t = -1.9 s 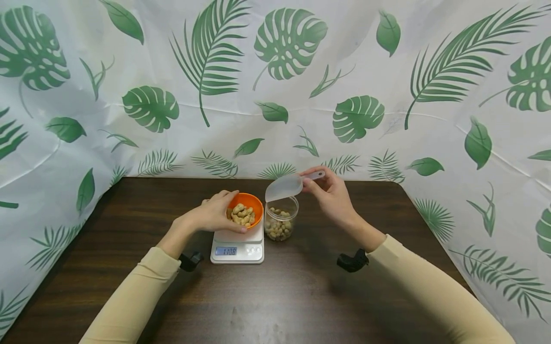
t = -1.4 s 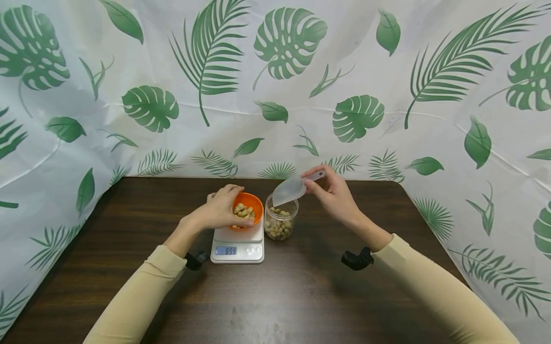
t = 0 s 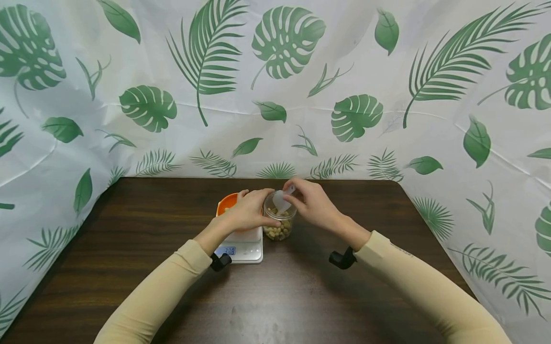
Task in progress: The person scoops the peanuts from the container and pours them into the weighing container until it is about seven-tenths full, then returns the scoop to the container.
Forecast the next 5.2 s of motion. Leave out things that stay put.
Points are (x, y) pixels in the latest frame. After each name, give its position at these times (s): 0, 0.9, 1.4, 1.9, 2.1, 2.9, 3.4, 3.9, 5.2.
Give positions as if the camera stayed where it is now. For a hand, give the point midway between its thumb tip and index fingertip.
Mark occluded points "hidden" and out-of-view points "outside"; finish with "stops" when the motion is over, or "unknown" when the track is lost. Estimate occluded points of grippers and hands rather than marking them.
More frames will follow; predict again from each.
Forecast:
translucent plastic scoop: (282, 199) (280, 200) (286, 197) (287, 196) (288, 195) (292, 192) (288, 189) (279, 191) (280, 188)
left hand: (287, 206) (288, 208) (288, 208) (287, 208) (287, 208) (286, 206) (274, 202) (257, 206) unknown
right hand: (293, 194) (294, 192) (306, 187) (312, 187) (314, 187) (320, 186) (317, 182) (305, 183) (305, 180)

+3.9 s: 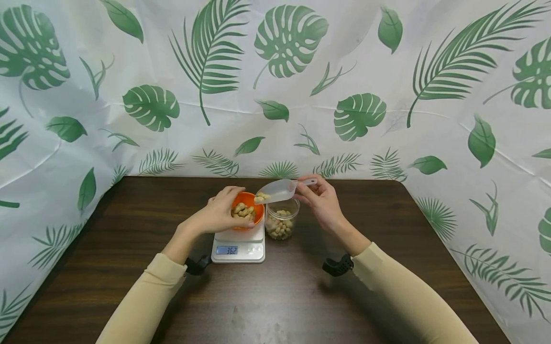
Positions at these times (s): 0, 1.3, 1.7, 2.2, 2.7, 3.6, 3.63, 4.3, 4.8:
translucent plastic scoop: (281, 190) (283, 187) (290, 185) (295, 185) (293, 194) (286, 202) (285, 203) (280, 205) (280, 202)
right hand: (307, 183) (308, 179) (316, 177) (319, 176) (311, 183) (298, 197) (297, 198) (290, 201) (293, 196)

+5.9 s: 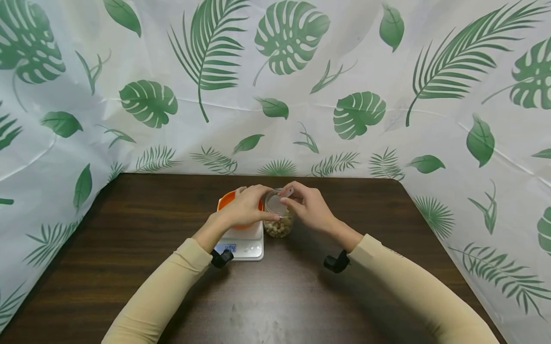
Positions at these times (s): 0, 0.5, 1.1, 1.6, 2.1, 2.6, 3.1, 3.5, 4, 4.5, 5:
translucent plastic scoop: (277, 202) (279, 199) (286, 196) (288, 196) (291, 194) (292, 194) (292, 191) (284, 189) (275, 191) (273, 192) (284, 186)
left hand: (286, 204) (286, 204) (291, 205) (291, 205) (290, 205) (290, 204) (283, 202) (271, 201) (255, 205) stops
right hand: (290, 197) (297, 193) (310, 188) (314, 188) (319, 188) (321, 189) (322, 186) (314, 182) (301, 183) (297, 182) (309, 178)

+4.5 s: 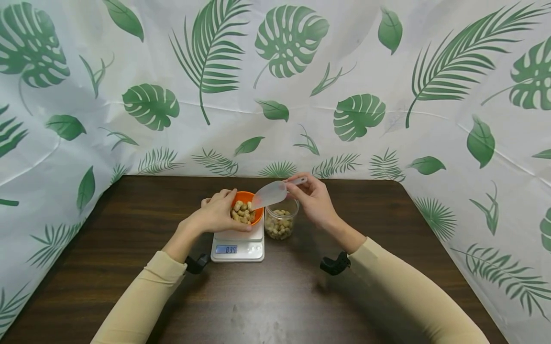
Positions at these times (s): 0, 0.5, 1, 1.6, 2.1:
translucent plastic scoop: (274, 193) (285, 187) (301, 182) (298, 192) (290, 198)
right hand: (298, 184) (309, 179) (326, 173) (320, 182) (311, 186)

